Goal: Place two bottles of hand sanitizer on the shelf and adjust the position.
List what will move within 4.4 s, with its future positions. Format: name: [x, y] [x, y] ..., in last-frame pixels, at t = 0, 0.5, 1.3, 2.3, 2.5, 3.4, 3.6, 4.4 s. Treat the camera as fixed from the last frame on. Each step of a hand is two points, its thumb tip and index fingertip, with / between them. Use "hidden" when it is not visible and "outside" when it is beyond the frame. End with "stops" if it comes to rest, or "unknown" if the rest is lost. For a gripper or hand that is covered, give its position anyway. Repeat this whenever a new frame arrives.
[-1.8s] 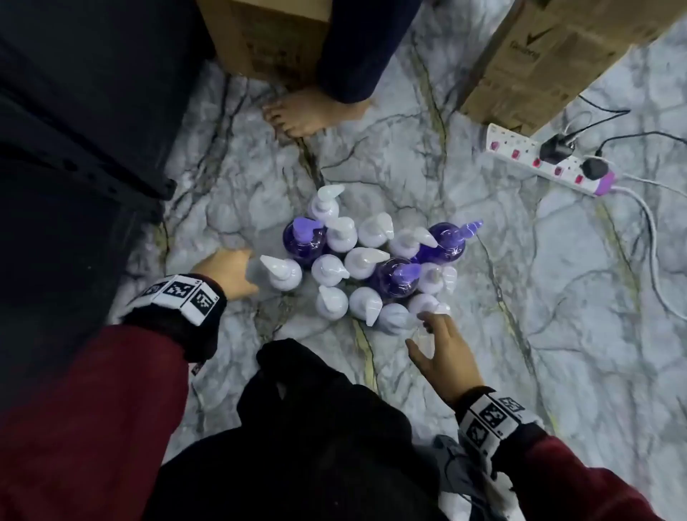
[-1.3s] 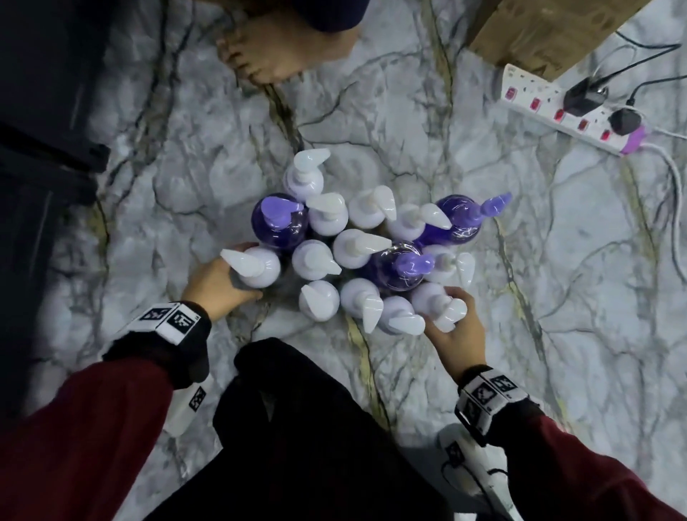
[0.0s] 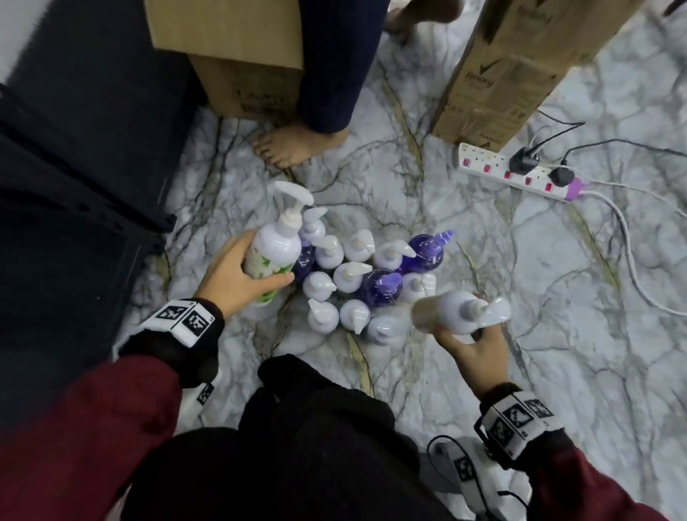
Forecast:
white pump bottle with green label: [273, 255] [197, 102] hidden hidden hidden hidden hidden hidden
white pump bottle with orange label: [449, 313] [463, 167] hidden hidden hidden hidden hidden hidden
left hand: [300, 278]/[280, 239] [237, 103]/outside unknown
right hand: [437, 330]/[453, 301] [467, 144]/[546, 81] unknown

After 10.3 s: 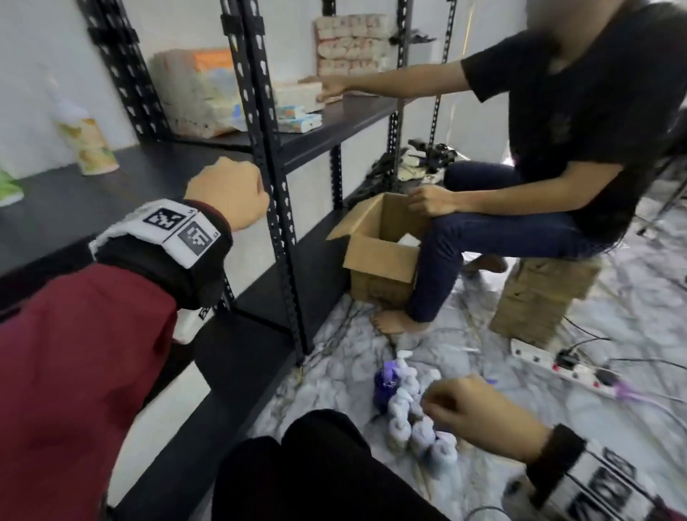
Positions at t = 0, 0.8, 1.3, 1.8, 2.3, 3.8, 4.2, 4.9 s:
white pump bottle with green label: [398, 433] [398, 433] [398, 433] [399, 443] [409, 424] [129, 207] outside outside
white pump bottle with blue label: [441, 455] [441, 455] [441, 455] [447, 455] [446, 435] [224, 193] [57, 151] outside

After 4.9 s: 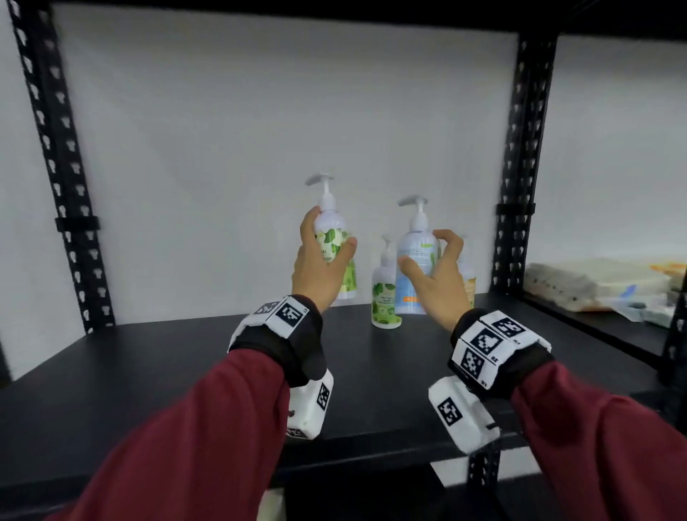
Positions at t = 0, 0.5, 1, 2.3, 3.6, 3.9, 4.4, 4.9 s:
white pump bottle with green label: [335, 251] [348, 279] [353, 297] [358, 298] [359, 272] stops
white pump bottle with blue label: [416, 269] [435, 258] [428, 254] [427, 252] hidden hidden hidden hidden
left hand: [355, 236]/[321, 207] [366, 271]/[340, 249] [368, 287]/[341, 267] [378, 285]/[350, 267] unknown
right hand: [402, 255]/[430, 234] [422, 245]/[446, 227] [416, 242]/[440, 224] [414, 241]/[439, 223] unknown

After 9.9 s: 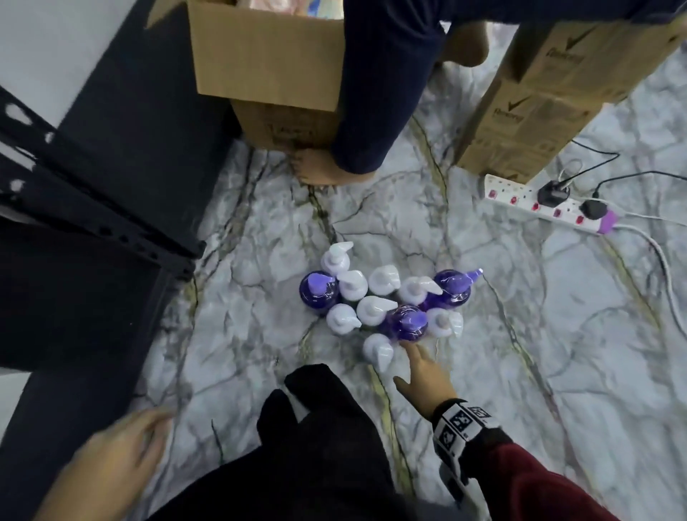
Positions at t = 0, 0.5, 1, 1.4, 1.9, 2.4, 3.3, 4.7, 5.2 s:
white pump bottle with blue label: [341, 319] [341, 319] [347, 334] [348, 333] [331, 277] hidden hidden hidden hidden
white pump bottle with blue label: [377, 349] [377, 349] [375, 358] [375, 361] [406, 306] hidden hidden hidden hidden

